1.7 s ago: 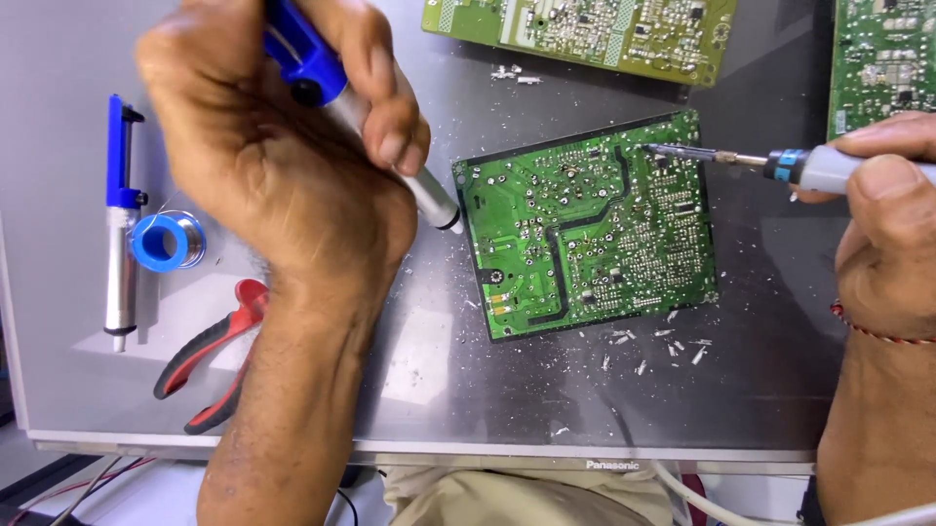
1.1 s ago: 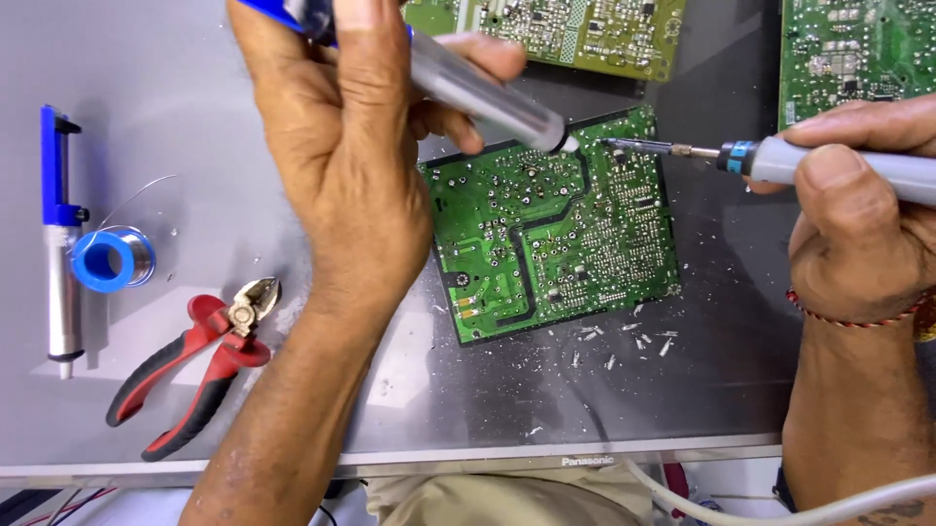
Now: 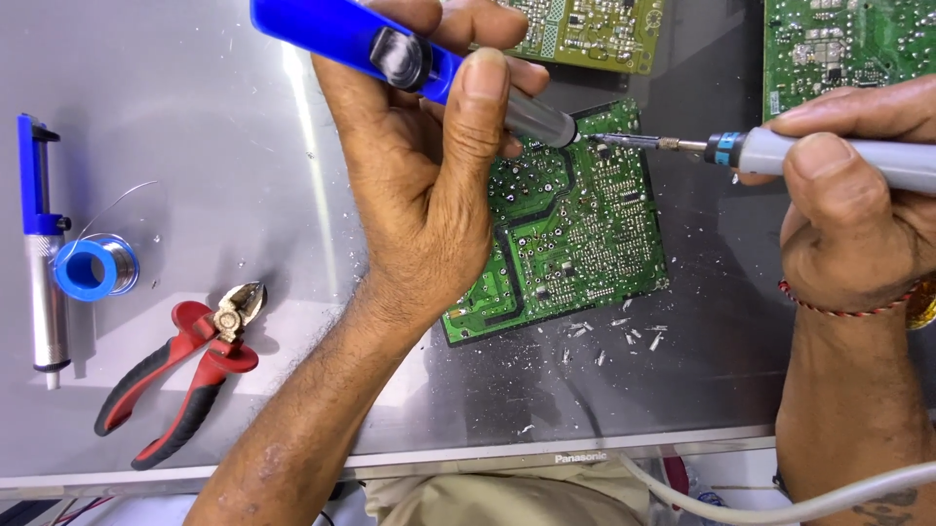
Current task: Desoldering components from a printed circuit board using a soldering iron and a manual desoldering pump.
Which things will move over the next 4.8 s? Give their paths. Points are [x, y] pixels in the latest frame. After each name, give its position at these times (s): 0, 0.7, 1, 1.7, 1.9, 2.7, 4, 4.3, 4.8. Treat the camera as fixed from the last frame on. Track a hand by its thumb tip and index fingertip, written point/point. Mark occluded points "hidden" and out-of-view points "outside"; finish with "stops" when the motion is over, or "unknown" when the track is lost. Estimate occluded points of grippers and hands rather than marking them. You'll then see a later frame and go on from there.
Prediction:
blue and silver desoldering pump: [436, 76] [314, 26] [336, 32] [349, 130] [347, 147] [187, 137] [291, 126] [296, 131] [297, 136]
grey soldering iron: [769, 153] [790, 154] [815, 150] [826, 131] [844, 119] [789, 144] [699, 198] [694, 194] [692, 194]
green circuit board with black border: [538, 222] [538, 222] [538, 222] [538, 222] [535, 224] [430, 185] stops
left hand: [477, 68]/[431, 14] outside outside [418, 122]/[332, 130] [419, 176]/[351, 155] [268, 64]/[245, 74] [315, 95]/[289, 71] [322, 108]/[297, 72] [326, 113]/[303, 84]
right hand: [809, 140]/[794, 123] [831, 139]/[813, 123] [859, 148]/[845, 130] [887, 128]/[855, 105] [895, 110]/[860, 92] [834, 138]/[803, 102] [721, 194]/[724, 171] stops

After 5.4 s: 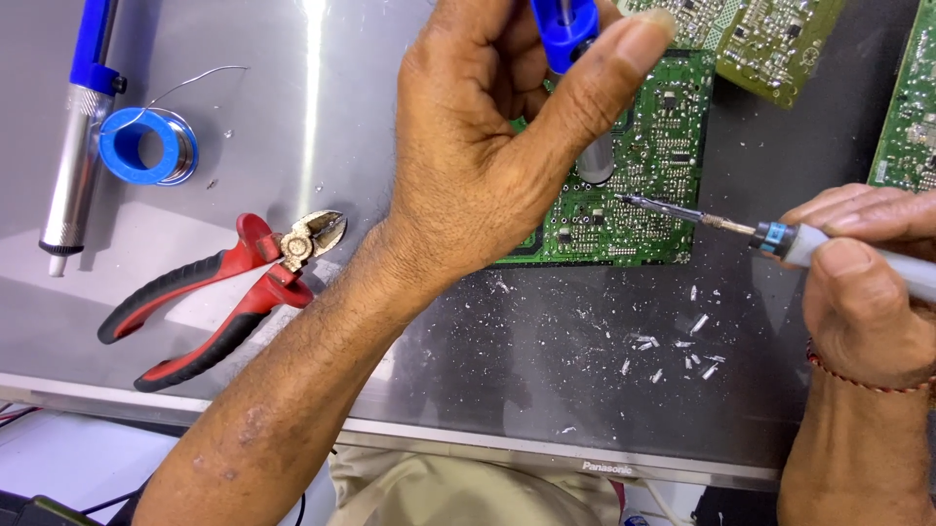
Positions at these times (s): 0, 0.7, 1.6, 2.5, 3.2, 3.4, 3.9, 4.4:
blue and silver desoldering pump: [572, 61] [591, 71] [592, 72] [593, 69] [591, 69] [591, 70] [595, 70] [602, 66]
grey soldering iron: [807, 247] [802, 258] [805, 256] [801, 259] [803, 258] [803, 257] [800, 261] [799, 281]
left hand: [644, 49]/[606, 16] [677, 73]/[605, 53] [675, 75]/[609, 45] [676, 78]/[615, 31] [671, 78]/[619, 14] [676, 78]/[615, 31] [680, 74]/[622, 37] [679, 79]/outside
right hand: [831, 253]/[846, 231] [824, 265]/[843, 248] [827, 263]/[847, 243] [824, 260]/[841, 246] [826, 261]/[844, 247] [829, 260]/[844, 246] [817, 258]/[836, 248] [795, 266]/[810, 266]

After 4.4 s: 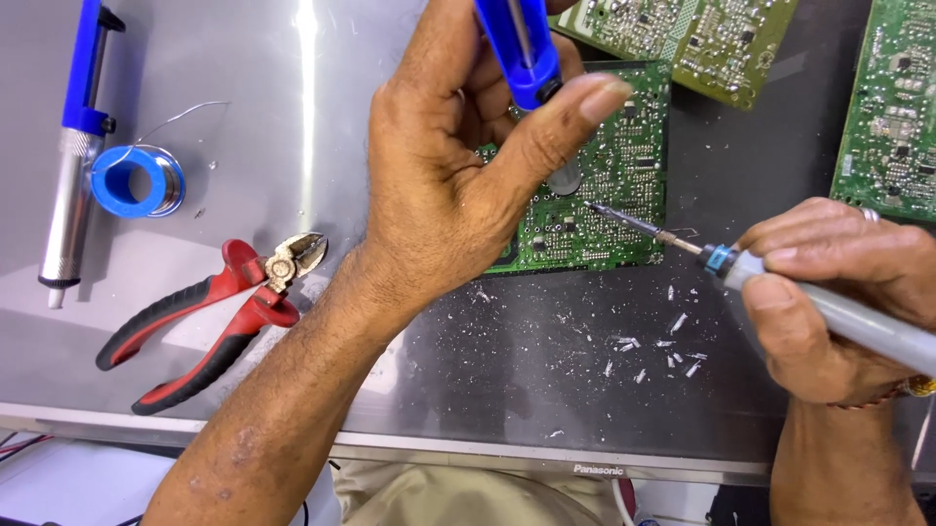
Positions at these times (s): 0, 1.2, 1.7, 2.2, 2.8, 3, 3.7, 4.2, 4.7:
grey soldering iron: [760, 278] [759, 271] [756, 272] [753, 271] [755, 273] [771, 253] [752, 244] stops
left hand: [604, 100]/[559, 21] [608, 100]/[550, 71] [606, 101]/[552, 67] [605, 99]/[548, 70] [595, 94]/[543, 58] [598, 94]/[545, 54] stops
right hand: [755, 263]/[770, 262] [766, 269]/[796, 262] [764, 270]/[789, 259] [762, 265]/[788, 257] [761, 265]/[795, 256] [790, 251]/[805, 242] [766, 238]/[788, 229] stops

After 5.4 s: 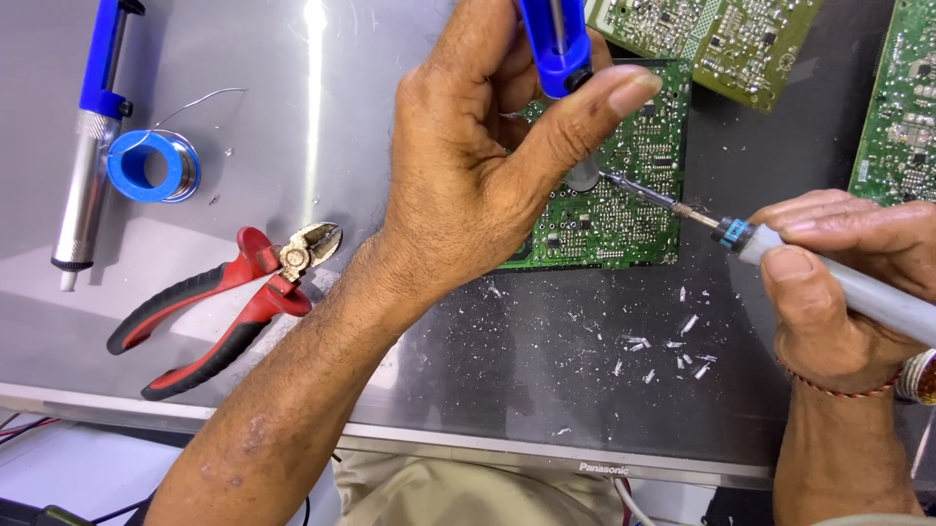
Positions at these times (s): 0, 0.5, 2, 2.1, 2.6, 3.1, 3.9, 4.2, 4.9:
grey soldering iron: [769, 248] [766, 251] [761, 275] [761, 273] [767, 265] [764, 264] [757, 276] stops
left hand: [637, 90]/[580, 47] [637, 87]/[582, 48] [638, 92]/[589, 23] [636, 91]/[586, 22] [633, 86]/[583, 31] [638, 82]/[582, 35] [636, 89]/[591, 11] [635, 83]/[590, 16] [621, 77]/[572, 21]
right hand: [785, 244]/[808, 232] [780, 247]/[806, 235] [755, 263]/[782, 260] [762, 263]/[793, 249] [776, 257]/[804, 249] [770, 258]/[804, 252] [746, 273]/[773, 261] [748, 271]/[780, 266] [744, 264]/[765, 281]

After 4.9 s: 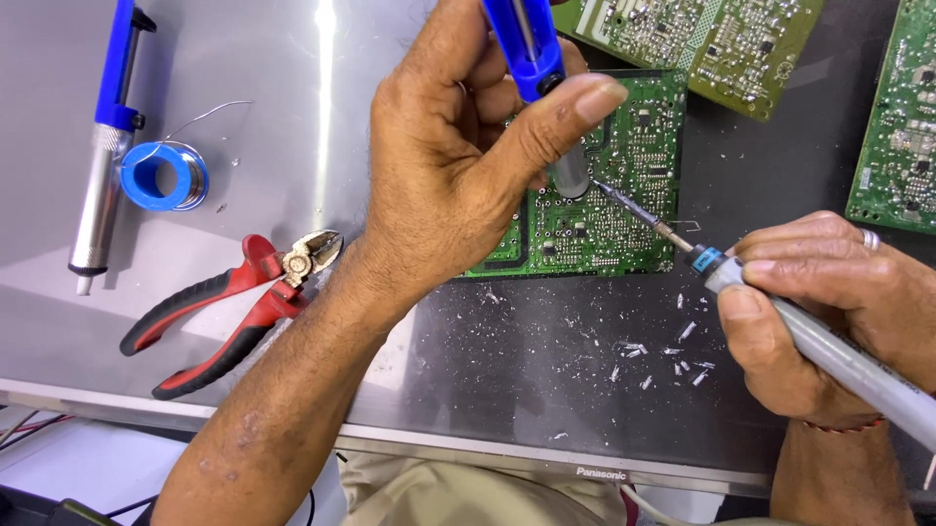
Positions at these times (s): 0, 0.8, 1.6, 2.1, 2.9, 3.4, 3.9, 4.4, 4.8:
blue and silver desoldering pump: [540, 88] [522, 79] [523, 79] [524, 78] [527, 75] [526, 75] [527, 76] [528, 78] [533, 71]
grey soldering iron: [749, 289] [746, 283] [746, 285] [746, 283] [780, 268] [836, 256] [801, 257] [822, 261] [815, 255]
left hand: [601, 97]/[555, 44] [590, 83]/[532, 63] [592, 86]/[534, 66] [592, 86]/[533, 69] [591, 80]/[546, 36] [591, 83]/[533, 54] [590, 79]/[534, 58] [589, 82]/[541, 48] [594, 73]/[539, 38]
right hand: [736, 274]/[757, 291] [745, 278]/[779, 266] [748, 282]/[777, 266] [747, 279]/[779, 263] [798, 261]/[820, 255] [874, 267]/[877, 240] [827, 256]/[850, 246] [853, 272]/[871, 251] [848, 253]/[866, 238]

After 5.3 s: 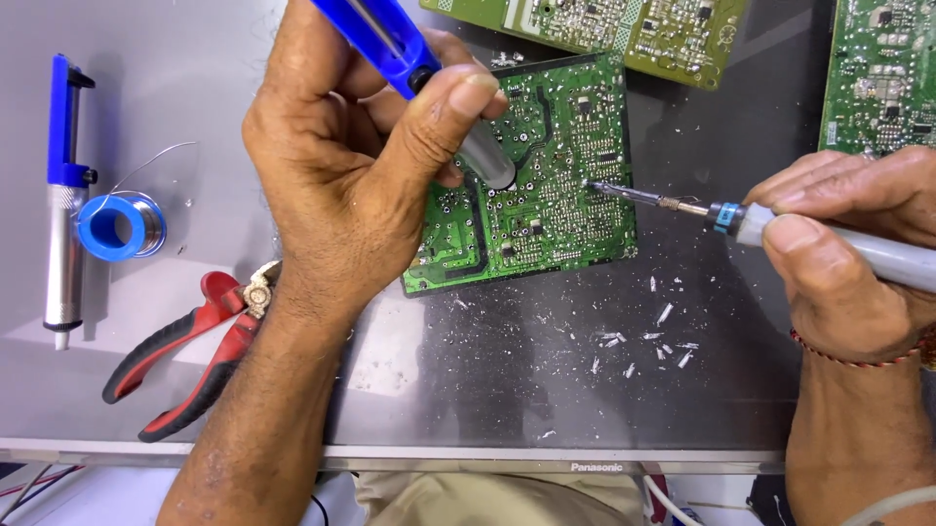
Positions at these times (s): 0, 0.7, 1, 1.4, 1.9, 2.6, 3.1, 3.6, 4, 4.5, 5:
blue and silver desoldering pump: [418, 85] [417, 84] [411, 96] [374, 86] [420, 78] [445, 71] [333, 137] [353, 109] [426, 74] [470, 86] [483, 91]
left hand: [473, 77]/[417, 59] [475, 77]/[426, 57] [468, 87]/[412, 8] [374, 29]/outside [405, 43]/[406, 22] [458, 12]/outside unknown
right hand: [779, 221]/[806, 204] [781, 220]/[812, 204] [781, 224]/[806, 206] [780, 217]/[805, 206] [778, 213]/[788, 200] [781, 216]/[800, 203] [782, 211]/[800, 205] [781, 214]/[804, 203] stops

